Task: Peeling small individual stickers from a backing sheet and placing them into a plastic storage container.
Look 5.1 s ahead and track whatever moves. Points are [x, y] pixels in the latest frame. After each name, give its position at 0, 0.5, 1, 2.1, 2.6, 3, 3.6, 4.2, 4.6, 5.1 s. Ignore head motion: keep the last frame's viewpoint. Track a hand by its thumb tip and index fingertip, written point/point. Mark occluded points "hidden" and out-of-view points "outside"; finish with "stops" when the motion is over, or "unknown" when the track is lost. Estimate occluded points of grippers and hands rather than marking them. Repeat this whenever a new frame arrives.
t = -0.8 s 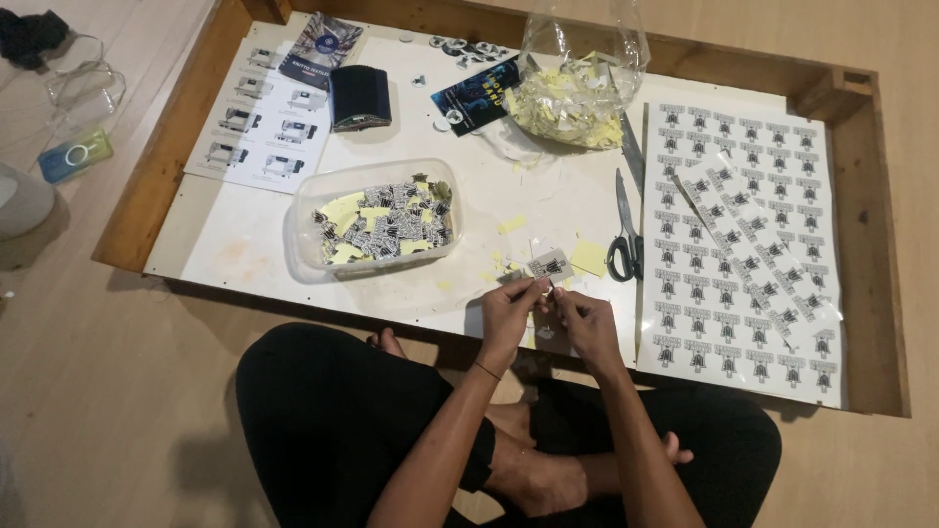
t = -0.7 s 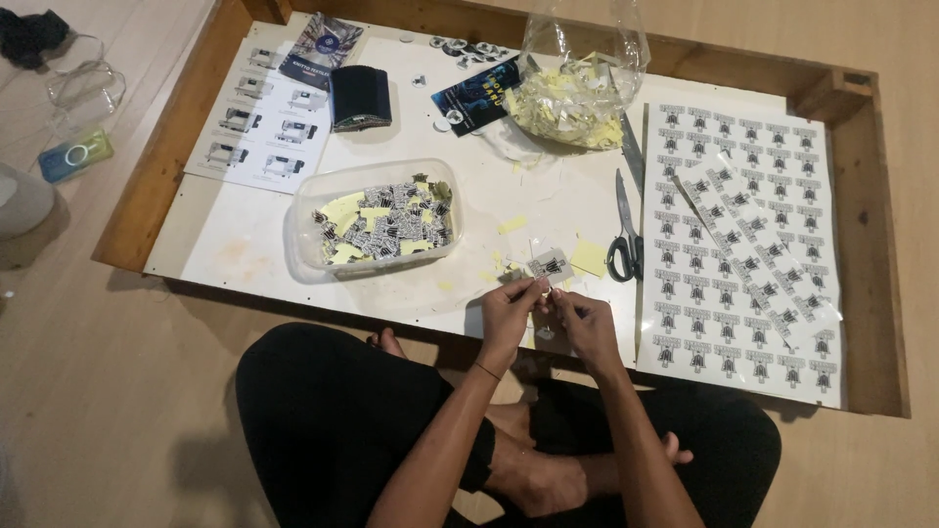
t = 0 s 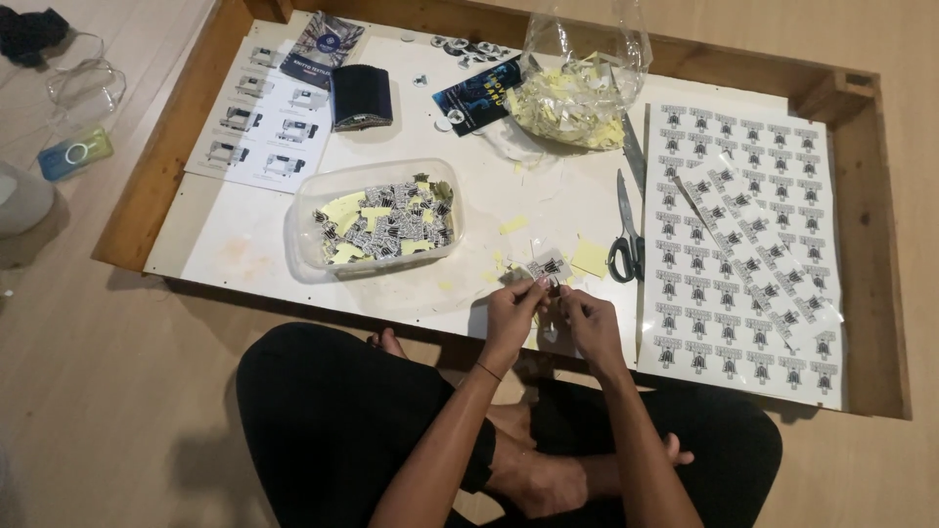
small black thread snips: [555, 290] [555, 292] [555, 292] [595, 288] [570, 300] [564, 294] stops
left hand: [544, 280]/[550, 286] [546, 284]/[550, 286] [543, 279]/[550, 286] [552, 296]/[552, 286] [545, 289]/[542, 279] [549, 288]/[547, 284] [548, 291]/[549, 290] [552, 290]/[549, 286] [552, 292]/[551, 290] [553, 292]/[541, 263]
right hand: [564, 290]/[564, 324] [562, 290]/[564, 325] [560, 288]/[555, 321] [582, 287]/[575, 306] [574, 290]/[566, 320] [566, 292]/[560, 320] [566, 296]/[566, 327] stops

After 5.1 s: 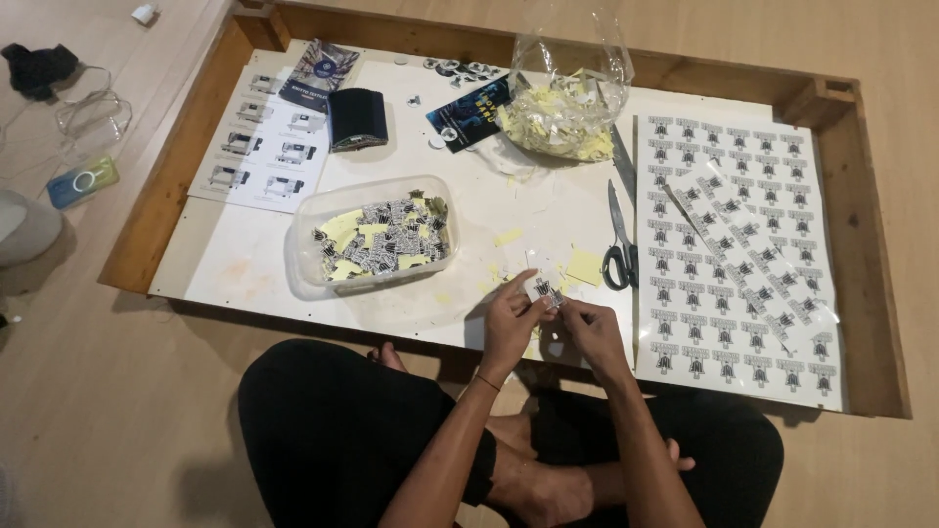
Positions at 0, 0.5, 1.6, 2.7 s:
left hand: [548, 299]/[536, 272] [540, 293]/[529, 273] [536, 288]/[535, 278] [529, 291]/[529, 284]
right hand: [561, 304]/[561, 336] [552, 302]/[551, 334] [555, 302]/[555, 333] [556, 307]/[545, 311]

